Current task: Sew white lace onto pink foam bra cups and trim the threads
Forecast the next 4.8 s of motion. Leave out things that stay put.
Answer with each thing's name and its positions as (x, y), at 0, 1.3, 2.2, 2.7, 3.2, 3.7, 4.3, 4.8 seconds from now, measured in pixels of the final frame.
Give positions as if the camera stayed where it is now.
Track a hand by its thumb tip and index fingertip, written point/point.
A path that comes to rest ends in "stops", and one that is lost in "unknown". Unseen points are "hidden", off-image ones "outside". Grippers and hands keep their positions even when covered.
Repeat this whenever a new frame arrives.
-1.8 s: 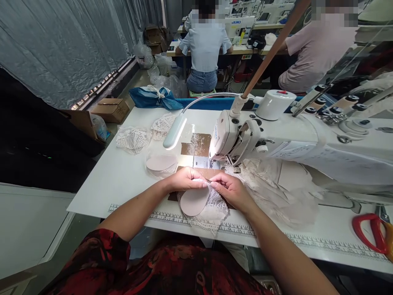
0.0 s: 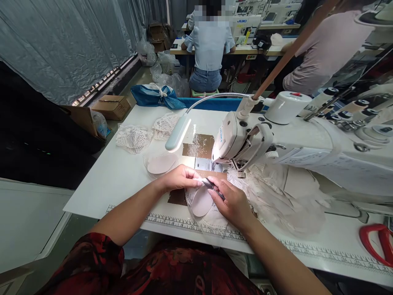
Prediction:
right hand: (211, 190)/(208, 178) (212, 189)/(209, 177) (213, 185)/(212, 170) (212, 187)/(210, 177) stops

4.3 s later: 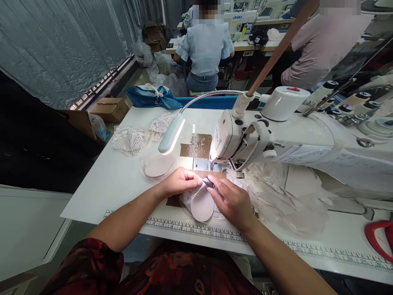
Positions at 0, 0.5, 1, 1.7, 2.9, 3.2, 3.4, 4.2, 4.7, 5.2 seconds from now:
pink foam bra cup with white lace: (203, 204) (204, 206) (205, 209) (200, 213) (198, 205) (196, 202) (196, 201) (200, 205) (198, 218) (207, 212)
small black thread snips: (211, 184) (212, 184) (209, 189) (206, 208) (206, 180) (203, 182) (199, 181) (207, 182) (219, 198) (231, 193)
left hand: (204, 182)/(201, 188) (205, 183)/(200, 189) (208, 188)/(203, 192) (201, 194)/(194, 189) (197, 179)/(190, 176) (195, 173)/(186, 170) (195, 174)/(186, 170) (186, 202)/(188, 198) (196, 199)/(192, 191) (172, 173)/(174, 165)
right hand: (211, 188)/(209, 177) (210, 189)/(207, 179) (210, 188)/(205, 187) (204, 206)/(205, 209) (205, 184)/(200, 181) (202, 186)/(199, 181) (195, 184)/(193, 179) (200, 185)/(202, 187) (211, 202)/(213, 205) (224, 195)/(222, 191)

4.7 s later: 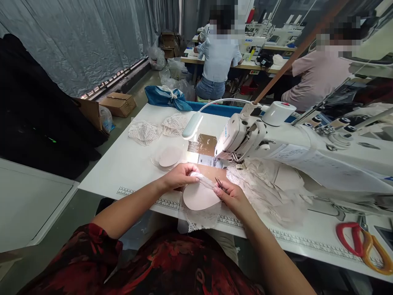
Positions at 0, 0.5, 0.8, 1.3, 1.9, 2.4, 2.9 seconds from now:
small black thread snips: (220, 185) (230, 184) (221, 176) (217, 175) (217, 177) (219, 179) (214, 178)
left hand: (203, 182)/(199, 177) (184, 160)/(185, 155) (196, 169)/(184, 175) (212, 179)/(204, 181) (209, 176)/(210, 180) (211, 178)/(212, 180) (212, 178)/(207, 183)
right hand: (214, 187)/(214, 192) (224, 184)/(223, 182) (215, 177)/(215, 177) (211, 176)/(211, 181) (217, 179)/(210, 172) (213, 181)/(209, 177) (212, 177)/(208, 177)

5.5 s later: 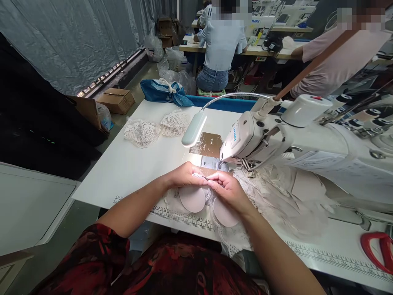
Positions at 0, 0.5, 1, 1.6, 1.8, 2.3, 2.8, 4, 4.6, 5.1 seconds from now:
pink foam bra cup with white lace: (191, 198) (196, 195) (192, 193) (196, 194) (196, 195) (194, 194) (194, 195) (207, 183) stops
small black thread snips: (211, 179) (217, 176) (218, 176) (219, 175) (218, 175) (216, 175) (214, 178) (232, 184) (222, 186) (221, 184)
left hand: (209, 184)/(204, 185) (193, 183)/(197, 179) (199, 175)/(198, 176) (204, 181)/(203, 177) (207, 182)/(203, 182) (206, 179)/(204, 181) (206, 179)/(208, 181) (205, 167)/(200, 166) (213, 162)/(213, 160) (215, 181)/(217, 167)
right hand: (209, 181)/(206, 180) (211, 179)/(214, 186) unknown

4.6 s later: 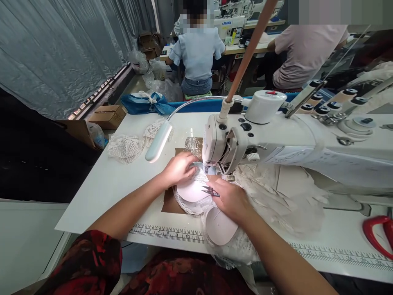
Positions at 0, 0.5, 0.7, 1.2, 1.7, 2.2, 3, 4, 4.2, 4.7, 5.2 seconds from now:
pink foam bra cup with white lace: (193, 188) (194, 190) (193, 188) (192, 184) (192, 179) (191, 175) (191, 171) (190, 169) stops
left hand: (197, 168)/(197, 165) (202, 187)/(204, 172) (203, 186)/(205, 170) (199, 185)/(206, 179) (200, 190)/(206, 181) (199, 187)/(206, 181) (201, 180)/(207, 176) (195, 180)/(203, 177) (197, 183)/(204, 179) (200, 186)/(206, 181) (202, 185)/(206, 180)
right hand: (215, 193)/(206, 186) (215, 192)/(206, 180) (213, 190)/(207, 180) (216, 193)/(206, 182) (215, 192)/(206, 181) (215, 191)/(206, 180) (214, 189)/(205, 178) (218, 190)/(207, 181) (218, 192)/(205, 179) (217, 192)/(207, 183) (218, 192)/(206, 180)

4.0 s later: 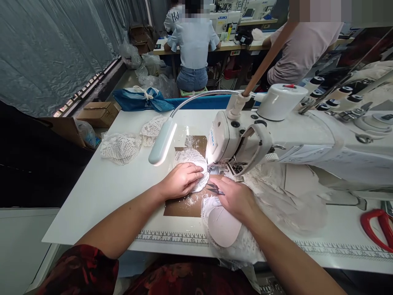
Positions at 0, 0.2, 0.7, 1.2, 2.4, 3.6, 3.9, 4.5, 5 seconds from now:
pink foam bra cup with white lace: (226, 230) (226, 230) (226, 230) (226, 230) (220, 223) (181, 165) (173, 161) (133, 155) (121, 152)
pink foam bra cup with white lace: (192, 169) (191, 169) (190, 168) (189, 167) (190, 177) (155, 132) stops
small black thread snips: (214, 189) (213, 191) (212, 190) (211, 191) (233, 210) (186, 193) (193, 185) (192, 180) (191, 181)
left hand: (198, 181)/(206, 177) (201, 184)/(208, 179) (203, 188)/(209, 181) (205, 186)/(209, 180) (177, 178)/(180, 173) (176, 161)/(174, 155) (166, 146)/(165, 149) (142, 129)/(139, 125) (115, 135)/(118, 139)
right hand: (221, 191)/(209, 181) (222, 193)/(208, 179) (220, 192)/(209, 183) (221, 192)/(208, 180) (222, 208)/(220, 208) (194, 192)/(177, 184) (200, 190)/(183, 172) (197, 185)/(184, 173) (197, 184)/(183, 179)

